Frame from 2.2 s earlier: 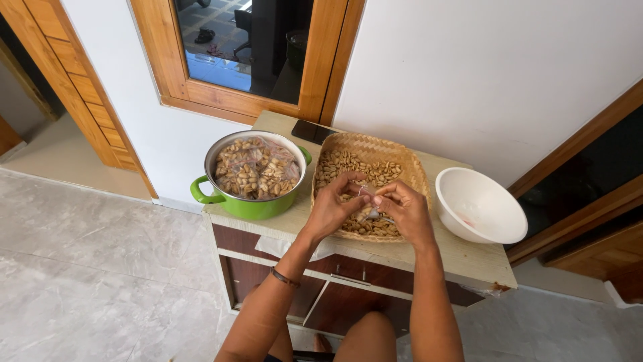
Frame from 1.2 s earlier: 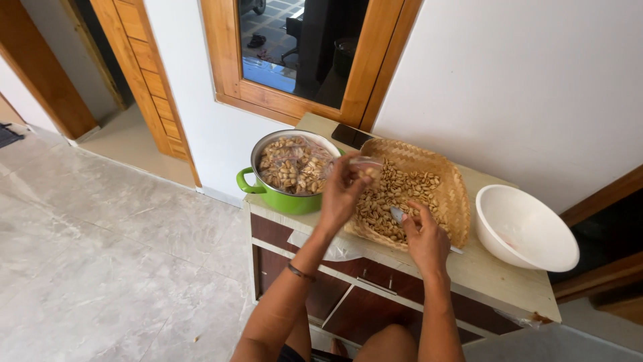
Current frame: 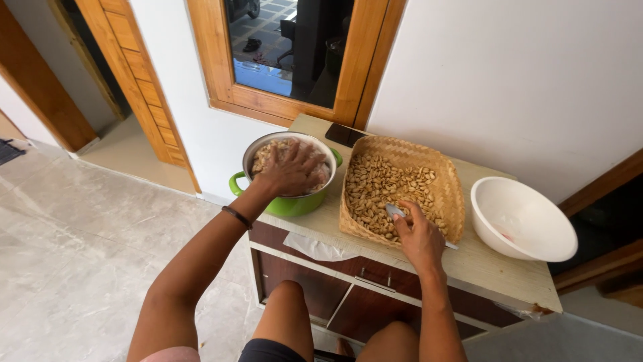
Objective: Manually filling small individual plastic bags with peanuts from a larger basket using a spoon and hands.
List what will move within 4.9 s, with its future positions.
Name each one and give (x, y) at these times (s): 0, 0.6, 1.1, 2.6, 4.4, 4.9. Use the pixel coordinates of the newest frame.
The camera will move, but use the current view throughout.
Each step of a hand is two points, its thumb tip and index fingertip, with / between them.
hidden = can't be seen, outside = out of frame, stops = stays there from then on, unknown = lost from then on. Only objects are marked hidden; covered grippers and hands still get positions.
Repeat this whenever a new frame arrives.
small clear plastic bag: hidden hidden hidden (403, 201) (372, 217) (373, 216)
left hand: (324, 178)/(323, 158) (324, 178)/(322, 159) (328, 176)/(324, 160) (390, 198)/(393, 184) unknown
right hand: (396, 217)/(399, 204) (509, 199)/(512, 191) (502, 224)/(493, 221) (415, 200)/(426, 184) (385, 224)/(385, 228) (383, 224)/(384, 228)

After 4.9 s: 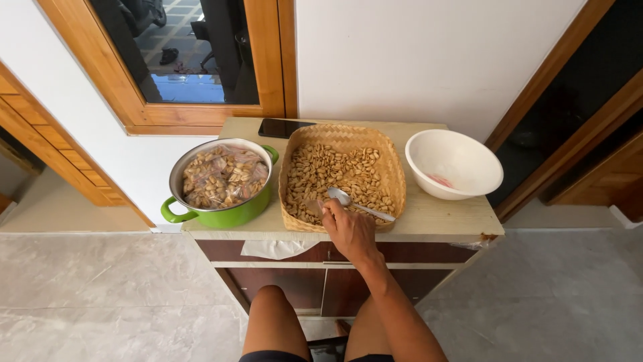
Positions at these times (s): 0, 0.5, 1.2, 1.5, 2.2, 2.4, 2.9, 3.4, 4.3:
small clear plastic bag: (315, 206) (316, 206) (334, 193) (334, 197) (335, 204) (336, 202) (334, 199) (334, 200) (337, 208)
right hand: (327, 211)/(329, 214) (333, 210)/(333, 210) (342, 185)/(343, 192) (340, 187)/(344, 194) (338, 196)/(337, 199) (339, 197)/(340, 199) (335, 199)/(335, 198) (338, 206)/(337, 202) (342, 207)/(345, 191)

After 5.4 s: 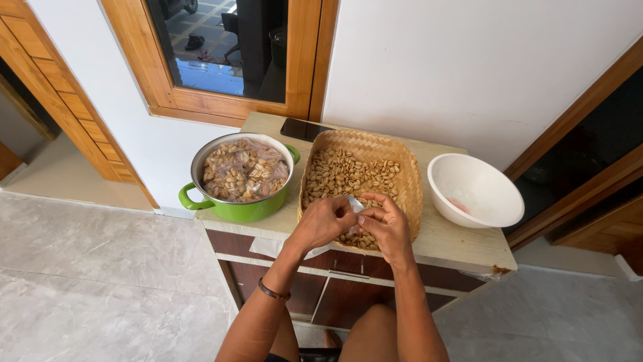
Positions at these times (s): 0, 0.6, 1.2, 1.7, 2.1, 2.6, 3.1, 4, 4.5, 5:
small clear plastic bag: (355, 214) (347, 211) (358, 209) (354, 214) (354, 209) (338, 207) (341, 214) (350, 200) (345, 201) (330, 181)
left hand: (355, 216)/(344, 225) (357, 221)/(354, 208) (362, 224)/(369, 198) (364, 226)/(366, 198) (359, 222)/(362, 196) (353, 203)/(357, 177) (343, 192)/(348, 177) (354, 216)/(355, 184) (351, 213)/(353, 188) (346, 192)/(332, 158)
right hand: (357, 219)/(363, 195) (366, 213)/(354, 209) (370, 212)/(356, 211) (371, 211)/(356, 211) (376, 213)/(357, 212) (389, 203)/(382, 177) (355, 218)/(365, 216) (362, 192)/(355, 201) (363, 193)/(355, 202) (387, 215)/(388, 221)

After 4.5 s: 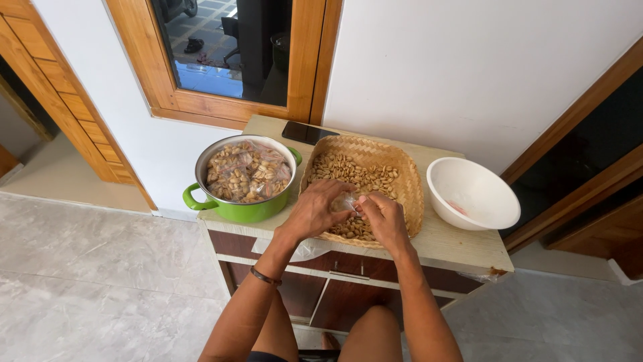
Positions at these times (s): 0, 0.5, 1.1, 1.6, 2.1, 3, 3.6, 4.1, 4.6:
small clear plastic bag: (346, 203) (332, 184) (329, 183) (328, 182) (328, 184) (336, 189) (339, 192) (336, 193) (335, 204)
metal spoon: hidden (376, 211) (364, 187) (378, 188) (363, 208) (391, 176) (383, 161) (382, 170) (381, 202)
left hand: (351, 215)/(353, 191) (347, 194)/(333, 161) (348, 194)/(331, 158) (347, 194)/(331, 159) (347, 194)/(332, 160) (349, 204)/(341, 167) (350, 208)/(344, 169) (340, 200)/(340, 171) (324, 208)/(334, 205)
right hand: (364, 196)/(356, 204) (386, 218)/(387, 223) (373, 190)/(367, 190) (398, 189)/(392, 191) (377, 202)/(369, 202) (416, 161)/(407, 163) (404, 132)/(397, 142) (407, 148)/(400, 156) (404, 186)/(397, 191)

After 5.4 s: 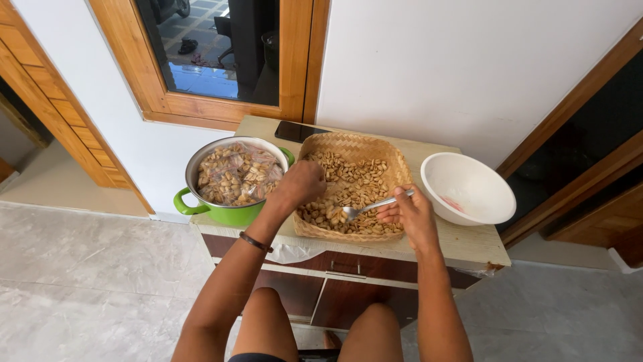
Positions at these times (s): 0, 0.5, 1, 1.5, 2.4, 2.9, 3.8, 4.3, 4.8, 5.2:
small clear plastic bag: (330, 191) (341, 199) (346, 208) (341, 204) (338, 204) (342, 205) (354, 202) (349, 199) (353, 195) (354, 201)
metal spoon: (374, 205) (389, 191) (383, 194) (382, 181) (374, 217) stops
left hand: (320, 187)/(314, 192) (337, 196)/(329, 209) (342, 201)/(338, 213) (343, 192)/(335, 205) (341, 187)/(339, 201) (341, 189)/(338, 203) (330, 173)/(332, 174) (351, 201)/(356, 181) (348, 207)/(356, 189) (344, 209)/(355, 189)
right hand: (400, 188)/(393, 191) (418, 177)/(412, 182) (397, 176)/(396, 184) (397, 159)/(396, 167) (337, 212)/(345, 194) (340, 212)/(344, 199) (367, 195)/(362, 189) (359, 197)/(357, 192) (367, 195)/(371, 187) (366, 197)/(366, 191)

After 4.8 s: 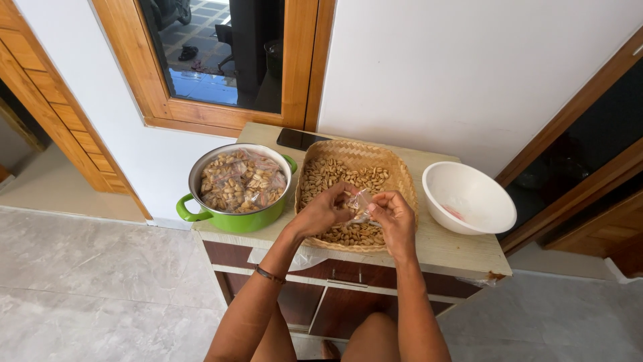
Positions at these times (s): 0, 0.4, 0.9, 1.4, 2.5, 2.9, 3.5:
small clear plastic bag: (357, 204) (357, 210) (362, 202) (310, 157) hidden hidden hidden
left hand: (352, 216)/(359, 198) (348, 218)/(358, 198) (353, 210)/(355, 195) (312, 171)/(304, 150) (253, 174)/(223, 150) (253, 176)/(217, 150) (266, 175)/(243, 144)
right hand: (370, 204)/(374, 196) (369, 206)/(369, 200) (381, 204)/(385, 194) (348, 226)/(349, 217) (342, 230)/(346, 217) stops

